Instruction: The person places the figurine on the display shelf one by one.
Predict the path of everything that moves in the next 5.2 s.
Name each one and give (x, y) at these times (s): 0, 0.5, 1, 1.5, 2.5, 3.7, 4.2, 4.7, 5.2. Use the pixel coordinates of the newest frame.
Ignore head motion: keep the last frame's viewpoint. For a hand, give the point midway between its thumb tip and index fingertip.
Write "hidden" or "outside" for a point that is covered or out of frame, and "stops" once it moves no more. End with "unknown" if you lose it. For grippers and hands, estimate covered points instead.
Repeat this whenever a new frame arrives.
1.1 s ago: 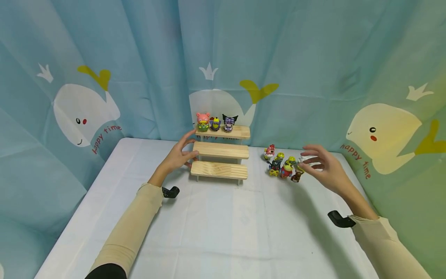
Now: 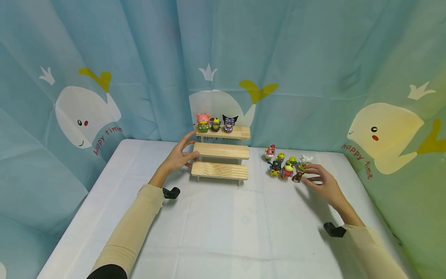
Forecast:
small brown animal figurine: (298, 175) (298, 176) (298, 176) (298, 176) (302, 167) (297, 141) (281, 131) (264, 127) (249, 124)
right hand: (312, 173) (307, 175) (307, 176) (307, 176) (312, 166) (306, 140) (290, 130) (273, 125) (259, 122)

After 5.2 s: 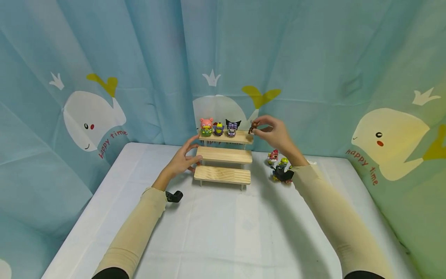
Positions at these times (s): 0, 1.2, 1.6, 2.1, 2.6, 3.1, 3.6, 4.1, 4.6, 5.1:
right hand: (262, 126) (253, 129) (253, 129) (255, 128) (270, 132) (287, 142) (297, 153) (301, 166) (300, 173) (300, 175)

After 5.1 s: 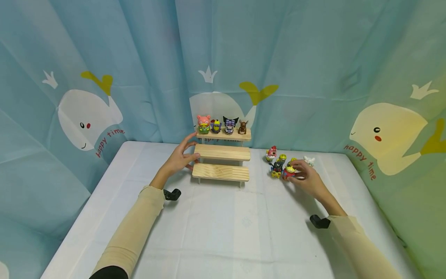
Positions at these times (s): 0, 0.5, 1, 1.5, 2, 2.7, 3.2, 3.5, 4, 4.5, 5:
green alien figurine in red outfit: (289, 172) (289, 172) (290, 173) (296, 166) (304, 156) (298, 153) (278, 146) (263, 144) (239, 140) (222, 141) (209, 142)
right hand: (298, 171) (298, 172) (298, 171) (304, 164) (311, 154) (305, 151) (286, 145) (270, 142) (247, 139) (229, 139) (216, 141)

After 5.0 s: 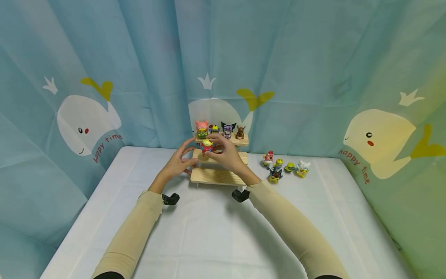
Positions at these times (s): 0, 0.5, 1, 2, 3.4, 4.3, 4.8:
right hand: (214, 145) (211, 146) (211, 146) (211, 146) (268, 160) (294, 169) (288, 170)

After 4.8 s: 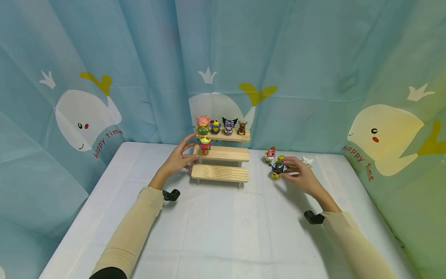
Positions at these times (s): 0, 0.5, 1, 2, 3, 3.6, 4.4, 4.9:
yellow figurine with black eared hat: (276, 172) (276, 172) (277, 171) (278, 167) (285, 157) (281, 157) (249, 155) (232, 151)
right hand: (290, 167) (287, 172) (286, 173) (288, 167) (296, 157) (291, 157) (259, 155) (241, 150)

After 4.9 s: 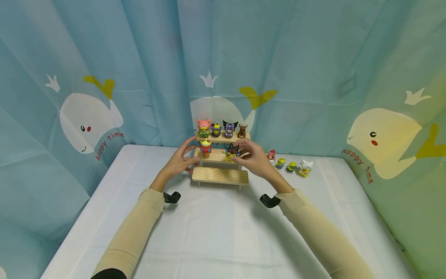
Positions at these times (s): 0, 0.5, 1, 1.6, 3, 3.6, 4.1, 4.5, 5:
yellow figurine with black eared hat: (232, 153) (222, 151) (219, 150) stops
right hand: (241, 152) (231, 150) (228, 149) (227, 149) (255, 154) (294, 163) (325, 174) (327, 174) (324, 168)

